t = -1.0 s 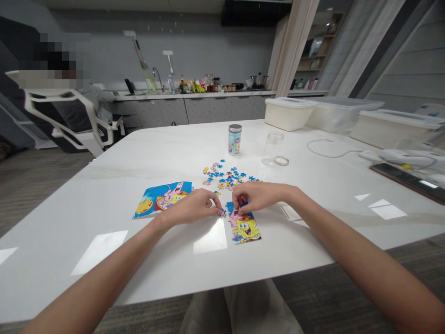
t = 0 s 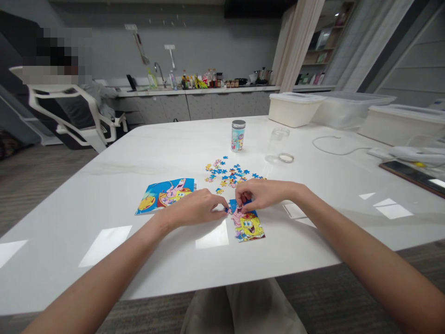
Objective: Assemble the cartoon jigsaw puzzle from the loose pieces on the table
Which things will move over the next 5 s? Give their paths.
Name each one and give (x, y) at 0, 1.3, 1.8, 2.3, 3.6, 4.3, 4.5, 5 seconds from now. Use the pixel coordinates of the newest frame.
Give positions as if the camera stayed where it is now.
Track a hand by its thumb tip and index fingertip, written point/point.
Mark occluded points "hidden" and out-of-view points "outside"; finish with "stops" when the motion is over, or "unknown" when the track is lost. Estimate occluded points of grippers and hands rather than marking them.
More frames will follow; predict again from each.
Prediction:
left hand: (224, 213)/(227, 212) (222, 217)/(219, 214) (223, 219)/(218, 214) (222, 219)/(220, 213) (226, 214)/(221, 211) (226, 212)/(224, 209) stops

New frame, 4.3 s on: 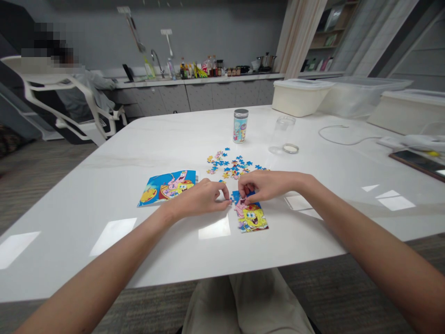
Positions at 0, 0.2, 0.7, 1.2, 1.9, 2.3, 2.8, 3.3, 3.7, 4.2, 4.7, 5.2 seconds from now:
left hand: (228, 203)/(226, 201) (228, 205)/(227, 198) (229, 206)/(228, 200) (228, 205)/(235, 208) (227, 206)/(230, 204) (218, 204)/(213, 208) (216, 201)/(210, 207) (223, 204)/(232, 203) (226, 204)/(233, 204) (225, 204)/(233, 197) (229, 207)/(235, 203) (236, 207)/(238, 207)
right hand: (246, 206)/(246, 200) (247, 206)/(245, 201) (246, 205)/(246, 200) (246, 205)/(246, 200) (246, 206)/(246, 201) (242, 178)/(242, 177) (261, 164)/(258, 165) (260, 172)/(261, 171) (262, 170)/(260, 171) (275, 166)/(266, 166) (258, 171)/(259, 169) (257, 172)/(255, 169)

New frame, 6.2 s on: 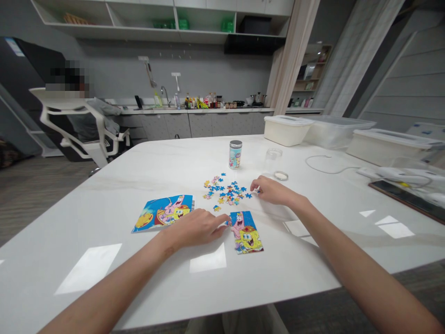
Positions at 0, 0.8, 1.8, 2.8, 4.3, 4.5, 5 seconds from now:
blue puzzle piece: hidden hidden hidden (223, 178) (227, 211) stops
left hand: (223, 227)/(226, 222) (215, 219)/(217, 213) (211, 215)/(212, 211) (211, 215)/(212, 211) (215, 220)/(218, 218) stops
right hand: (262, 194)/(252, 191) (264, 196)/(259, 193) (262, 193)/(258, 192) (225, 185)/(223, 182) (229, 210)/(226, 211) stops

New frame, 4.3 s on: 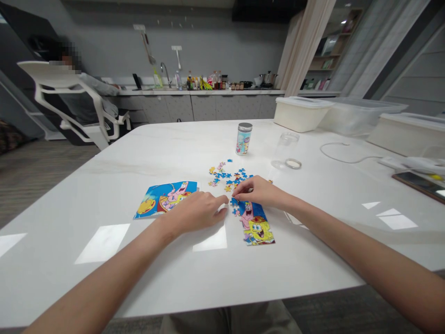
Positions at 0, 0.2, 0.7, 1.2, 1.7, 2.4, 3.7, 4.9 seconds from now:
blue puzzle piece: (234, 199) (234, 200) (234, 201) (234, 200) (234, 200) (256, 169) hidden hidden
right hand: (236, 199)/(233, 200) (237, 200)/(233, 201) (236, 201)/(234, 201) (238, 201)/(233, 200) (236, 201)/(230, 197) (257, 167)/(257, 164) (249, 173)/(244, 173) (250, 174)/(246, 172)

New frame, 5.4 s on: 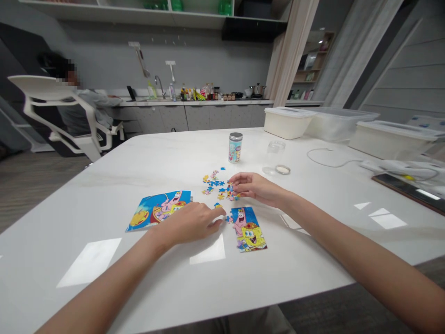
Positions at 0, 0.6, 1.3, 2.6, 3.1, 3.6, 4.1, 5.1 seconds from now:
blue puzzle piece: (230, 185) (229, 199) (230, 203) (247, 176) hidden hidden hidden hidden
blue puzzle piece: hidden hidden hidden hidden hidden (252, 180) (247, 181) (235, 191)
left hand: (218, 221)/(221, 218) (218, 225)/(226, 226) (218, 227)/(228, 226) (218, 227)/(226, 226) stops
right hand: (234, 190)/(231, 184) (231, 200)/(227, 198) (232, 203)/(226, 201) (249, 176)/(247, 176) (253, 177)/(248, 176) (255, 181)/(253, 181) (246, 182)/(248, 182) (235, 194)/(233, 194)

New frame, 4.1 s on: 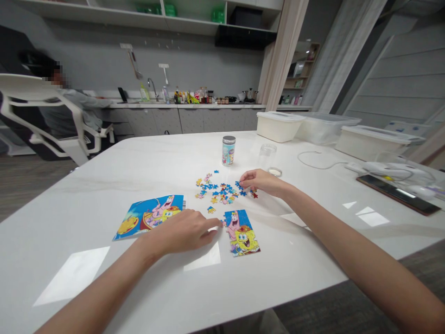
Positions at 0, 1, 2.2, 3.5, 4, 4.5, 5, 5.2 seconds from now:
blue puzzle piece: (241, 184) (228, 194) (244, 181) (220, 189) (221, 190) (221, 207) (222, 212) (222, 213)
left hand: (212, 230)/(218, 229) (212, 232)/(217, 230) (205, 218)/(207, 210) (226, 191)/(216, 200) (206, 197)/(202, 203) (212, 235)/(215, 236) (214, 235)/(221, 233) (214, 236)/(221, 232)
right hand: (240, 185)/(241, 185) (228, 197)/(227, 197) (247, 181)/(244, 181) (222, 188)/(220, 192) (220, 193)/(221, 197) (223, 208)/(221, 209) (224, 212)/(222, 213) (225, 213)/(222, 215)

